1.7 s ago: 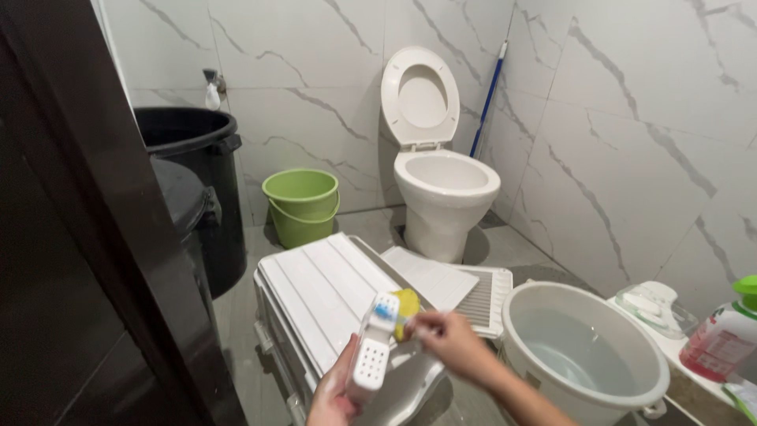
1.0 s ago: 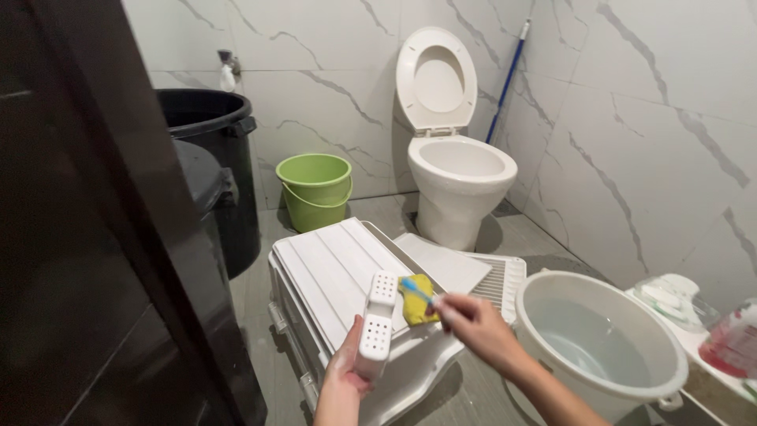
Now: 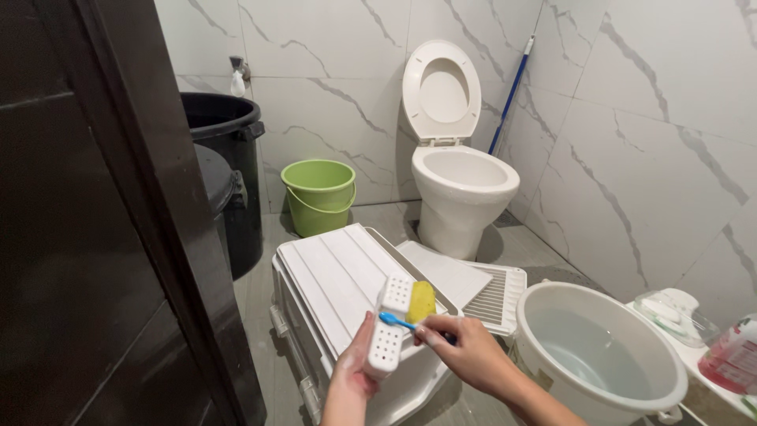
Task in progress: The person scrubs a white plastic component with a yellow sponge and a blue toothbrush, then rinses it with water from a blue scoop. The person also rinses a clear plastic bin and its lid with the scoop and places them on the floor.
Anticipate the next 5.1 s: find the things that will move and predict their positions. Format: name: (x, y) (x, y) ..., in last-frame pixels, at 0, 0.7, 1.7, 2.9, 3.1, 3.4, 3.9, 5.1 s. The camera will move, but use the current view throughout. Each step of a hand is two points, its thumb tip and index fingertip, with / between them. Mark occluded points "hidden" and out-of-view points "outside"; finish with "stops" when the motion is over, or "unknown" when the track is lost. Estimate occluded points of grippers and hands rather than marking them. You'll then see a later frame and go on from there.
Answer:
white plastic cutlery holder: (389, 325) (390, 314) (382, 323) (426, 341) (421, 326) (415, 324) (376, 310) (399, 267)
blue toothbrush: (415, 328) (408, 327) (458, 328) (454, 312) (434, 341) (459, 295) hidden (382, 284)
yellow sponge: (421, 302) (421, 302) (421, 302) (421, 302) (421, 302) (421, 302) (421, 302) (384, 273)
left hand: (365, 312)/(386, 324) (363, 306)/(389, 312) (351, 296)/(374, 304) (396, 294)/(402, 311) (378, 290)/(390, 308) (371, 285)/(378, 307) (350, 311)/(360, 307) (392, 309)/(391, 289)
right hand: (421, 333)/(422, 344) (422, 333)/(421, 343) (472, 337)/(456, 338) (462, 331)/(459, 332) (451, 343)/(450, 338) (445, 310)/(448, 311) (396, 281)/(391, 286) (388, 307)/(373, 288)

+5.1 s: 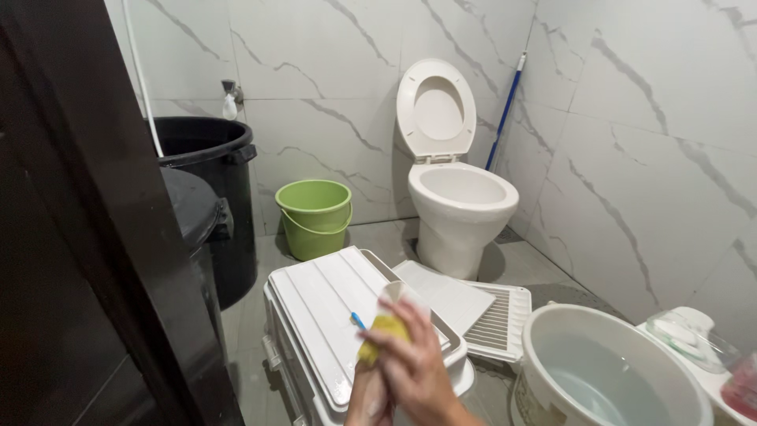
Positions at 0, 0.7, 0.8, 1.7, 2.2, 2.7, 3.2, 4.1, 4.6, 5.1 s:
white plastic cutlery holder: (400, 302) (442, 362) (438, 356) (430, 339) (428, 338) (417, 345) (435, 349) (439, 367) (437, 370) (430, 372)
yellow sponge: (382, 335) (483, 343) (476, 353) (511, 330) (441, 388) (452, 398) (549, 347) (489, 368) (536, 341) outside
left hand: (394, 351)/(391, 326) (406, 343)/(438, 346) (407, 342)/(434, 340) (378, 328)/(415, 320) (412, 336)/(370, 328) (408, 338)/(367, 339) (378, 335)/(412, 344) (442, 335)/(408, 360) (444, 338)/(404, 352) (454, 359)/(404, 351)
right hand: (389, 351)/(371, 330) (472, 300)/(460, 300) (465, 324)/(464, 315) (481, 323)/(479, 315) (435, 379)/(432, 361) (436, 404)/(426, 382) (507, 340)/(499, 330) (480, 371)/(482, 353) (505, 331)/(509, 310) (477, 392)/(460, 386)

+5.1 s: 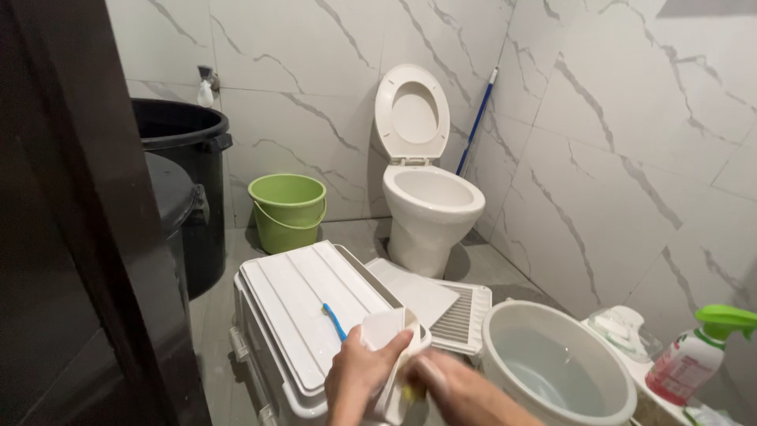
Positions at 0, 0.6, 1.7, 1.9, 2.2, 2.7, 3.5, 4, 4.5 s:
white plastic cutlery holder: (393, 349) (386, 344) (399, 355) (400, 347) (393, 357) (393, 347) (396, 348) (376, 356) (387, 356)
yellow sponge: (412, 388) (399, 390) (431, 359) (389, 377) (406, 370) (433, 361) (403, 378) (381, 390) hidden
left hand: (414, 336)/(370, 332) (410, 336)/(367, 329) (362, 335)/(383, 333) (358, 335)/(382, 330) (357, 339)/(369, 338) (354, 332)/(365, 333) (344, 325)/(366, 328) (360, 324)/(344, 330) (358, 327)/(359, 331)
right hand: (434, 365)/(419, 359) (411, 394)/(411, 392) (454, 381)/(425, 362) (412, 377)/(403, 366) (392, 398)/(385, 386) (394, 385)/(388, 371) (396, 404)/(384, 377) (379, 408)/(358, 384) (385, 396)/(386, 397)

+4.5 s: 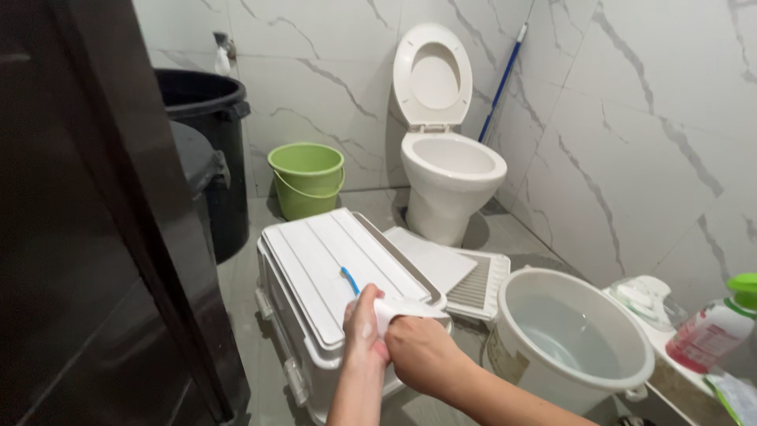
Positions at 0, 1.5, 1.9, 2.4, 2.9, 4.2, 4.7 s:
white plastic cutlery holder: (406, 315) (406, 286) (424, 308) (420, 297) (436, 309) (412, 282) (407, 279)
yellow sponge: hidden (412, 323) (404, 366) (415, 354) (457, 286) (380, 308) (382, 300)
left hand: (378, 287)/(379, 291) (370, 286)/(378, 285) (393, 287)/(395, 290) (387, 283)/(396, 286) (441, 307)/(434, 305) (393, 277)/(427, 294) (371, 288)/(394, 292)
right hand: (404, 352)/(404, 353) (399, 335)/(395, 320) (400, 374)/(411, 364) (411, 348)/(410, 339) (437, 312)/(440, 277) (387, 334)/(377, 312) (396, 337)/(364, 307)

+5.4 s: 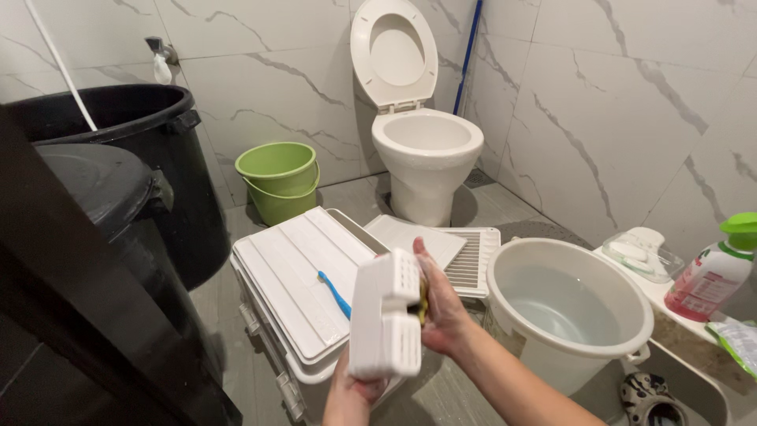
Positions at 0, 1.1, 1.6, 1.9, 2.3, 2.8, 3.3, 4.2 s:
white plastic cutlery holder: (386, 314) (333, 310) (453, 265) (519, 319) (597, 397) (586, 343) (589, 299) (657, 293)
yellow sponge: (422, 302) (386, 305) (527, 247) (604, 364) outside (646, 340) (631, 258) (714, 302)
left hand: (367, 324)/(383, 323) (316, 287)/(326, 295) (454, 262)/(446, 249) (531, 320)/(498, 292) outside/(580, 376) (586, 326)/(569, 317) (603, 271)/(583, 272) (658, 278)/(644, 281)
right hand: (412, 251)/(389, 257) (379, 329)/(363, 290) (505, 275)/(500, 226) (589, 381)/(583, 331) outside/(613, 420) (618, 341)/(626, 318) (608, 267)/(591, 259) (720, 306)/(727, 287)

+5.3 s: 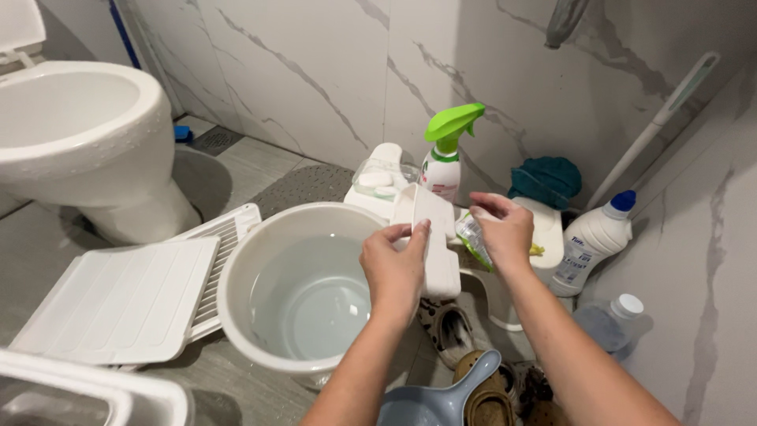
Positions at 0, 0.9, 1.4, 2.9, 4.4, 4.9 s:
white plastic cutlery holder: (428, 243) (255, 322) outside outside outside outside
blue water scoop: (426, 408) (412, 423) (358, 425) outside (6, 46) (133, 131)
left hand: (425, 222)/(411, 230) (251, 314)/(245, 315) outside/(132, 423) outside outside outside
right hand: (473, 208)/(473, 197) (403, 404)/(407, 388) (364, 393)/(369, 389) outside (51, 126)/(41, 91) (156, 166)/(167, 180)

